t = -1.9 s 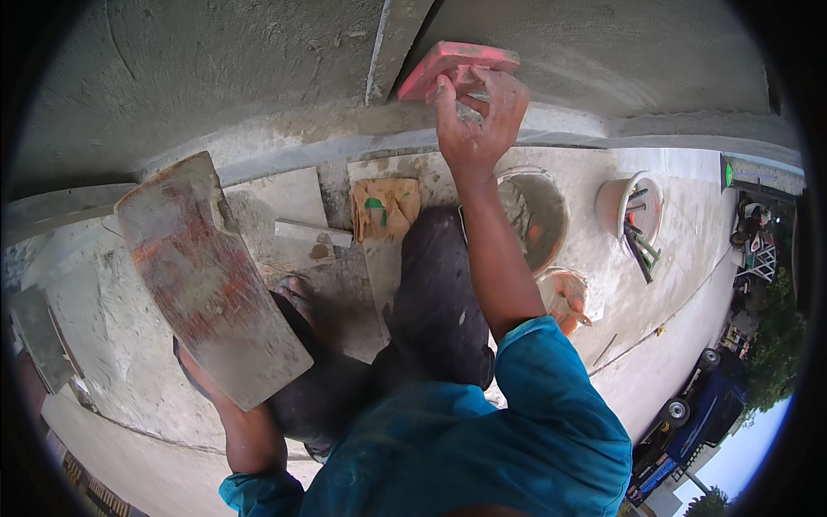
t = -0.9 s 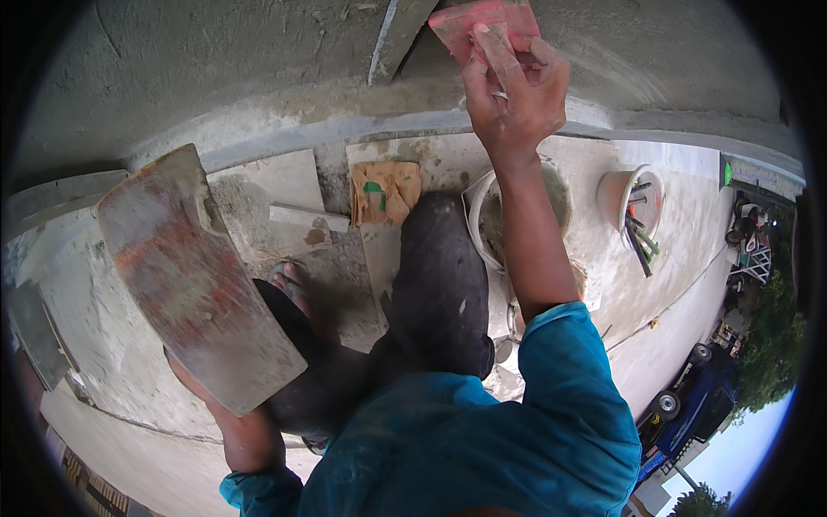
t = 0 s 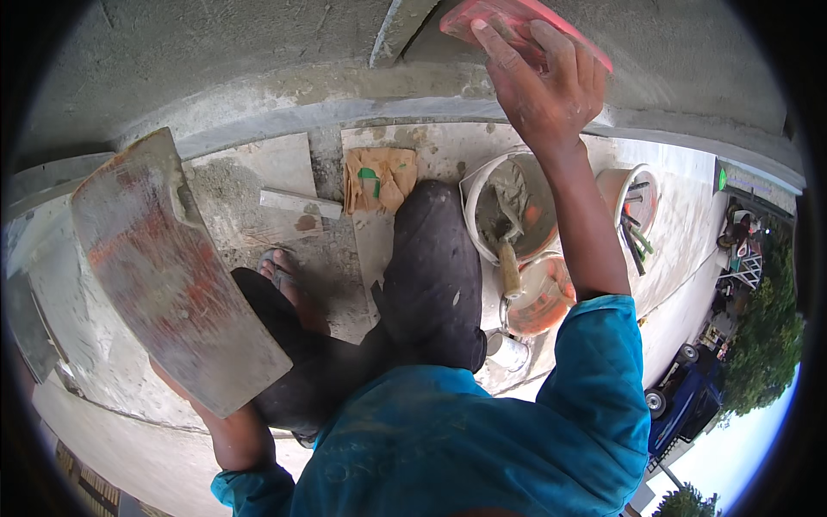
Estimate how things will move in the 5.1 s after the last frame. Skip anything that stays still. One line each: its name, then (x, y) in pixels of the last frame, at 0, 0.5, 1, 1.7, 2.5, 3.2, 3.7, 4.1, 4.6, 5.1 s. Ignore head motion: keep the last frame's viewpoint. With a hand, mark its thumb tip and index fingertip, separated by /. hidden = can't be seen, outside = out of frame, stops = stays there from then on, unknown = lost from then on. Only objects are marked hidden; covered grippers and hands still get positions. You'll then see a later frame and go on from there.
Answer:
small red plastering float: (525, 34) (520, 39) (500, 19) (504, 58) (508, 57) (485, 46) (478, 53) (506, 48) (517, 25) (471, 41)
right hand: (503, 46)/(482, 27) (511, 57)/(493, 32) (490, 32)/(486, 12) (488, 70)/(467, 50) (486, 74)/(464, 56) (457, 72)/(426, 52) (453, 80)/(421, 59) (487, 61)/(466, 39) (509, 32)/(505, 0) (467, 64)/(447, 41)

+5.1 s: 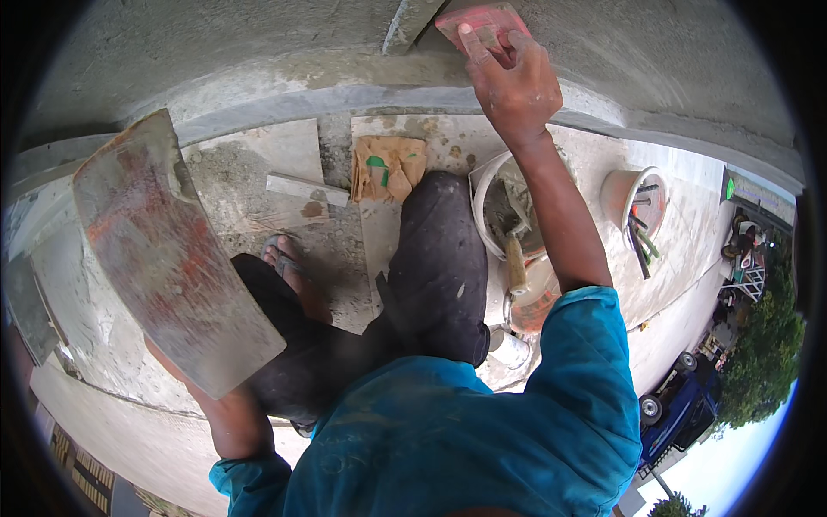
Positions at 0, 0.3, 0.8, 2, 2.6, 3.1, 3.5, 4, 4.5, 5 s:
small red plastering float: (486, 32) (498, 41) (509, 52) (483, 50) (481, 58) (487, 75) (483, 148) (523, 239) (535, 307) (560, 238)
large cement-stained rectangular float: hidden hidden hidden hidden (177, 240) (178, 233) (236, 214) (437, 217) (520, 262) (420, 218)
right hand: (481, 56)/(462, 32) (494, 58)/(473, 40) (495, 60)/(473, 44) (460, 70)/(434, 51) (449, 78)/(427, 54) (454, 86)/(443, 57) (500, 157)/(512, 118) (537, 252)/(555, 225) (554, 307)/(568, 290) (574, 227)/(568, 223)

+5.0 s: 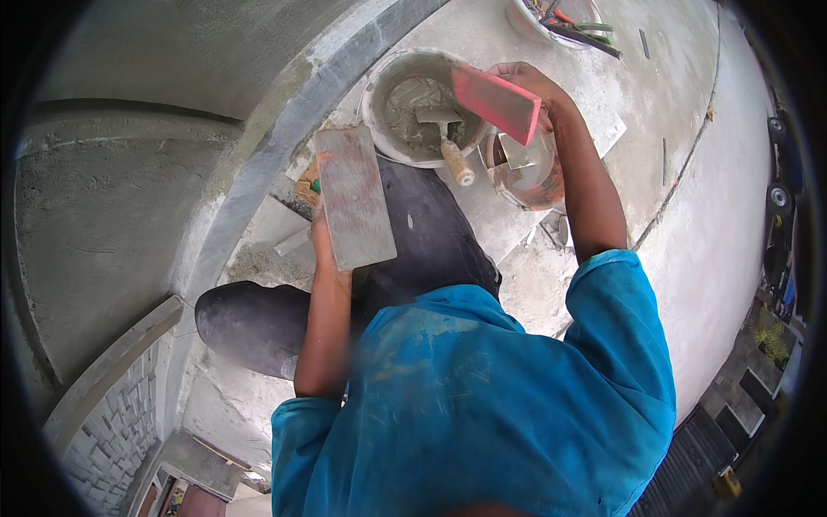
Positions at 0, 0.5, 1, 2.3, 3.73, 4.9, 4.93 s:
small red plastering float: (496, 103) (550, 171) (527, 153) stops
large cement-stained rectangular float: (355, 196) (390, 194) (415, 191) (484, 138) (268, 149) (244, 157) (244, 157)
small wooden-handled brush: (568, 140) (568, 140) (568, 140) (561, 167) (515, 178) stops
left hand: (329, 196)/(341, 180) (366, 191)/(388, 179) (391, 186)/(413, 177) (467, 126)/(469, 96) (248, 145)/(249, 138) (222, 156)/(221, 145) (224, 158)/(222, 147)
right hand: (488, 85)/(484, 87) (546, 146)/(549, 135) (565, 151)/(581, 137) (579, 167)/(585, 146) (396, 191)/(383, 185) stops

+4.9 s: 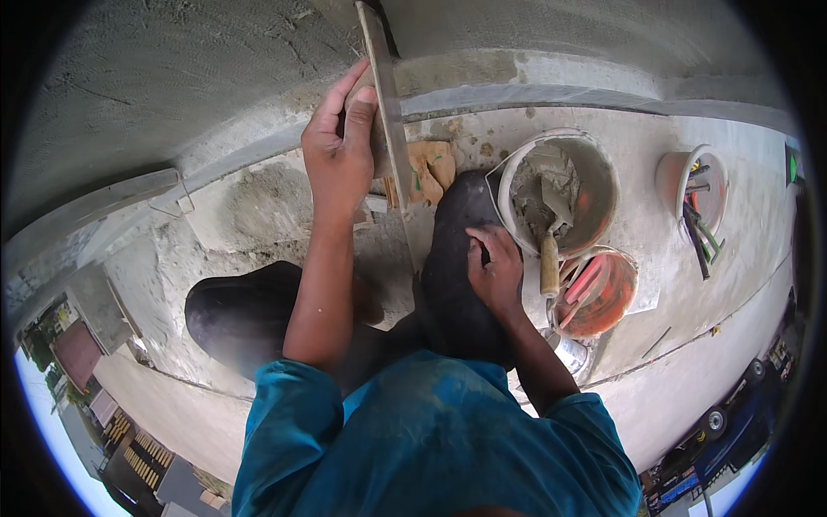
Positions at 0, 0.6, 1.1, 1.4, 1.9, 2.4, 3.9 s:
large cement-stained rectangular float: (385, 106) (389, 73) (396, 69) (399, 76) (395, 75) (407, 81) (385, 189)
wooden-handled trowel: (549, 239) (549, 239) (549, 239) (549, 239) (549, 239) (549, 239) (568, 248)
left hand: (364, 90)/(364, 68) (372, 71)/(359, 38) (382, 68)/(371, 35) (386, 72)/(376, 42) (382, 75)/(375, 46) (395, 82)/(390, 57) (363, 171)/(377, 157)
right hand: (477, 243)/(472, 231) (477, 239)/(473, 227) (477, 240)/(472, 227) (477, 240)/(472, 227) (479, 239)/(473, 226) (478, 237)/(472, 225) (567, 271)/(574, 248)

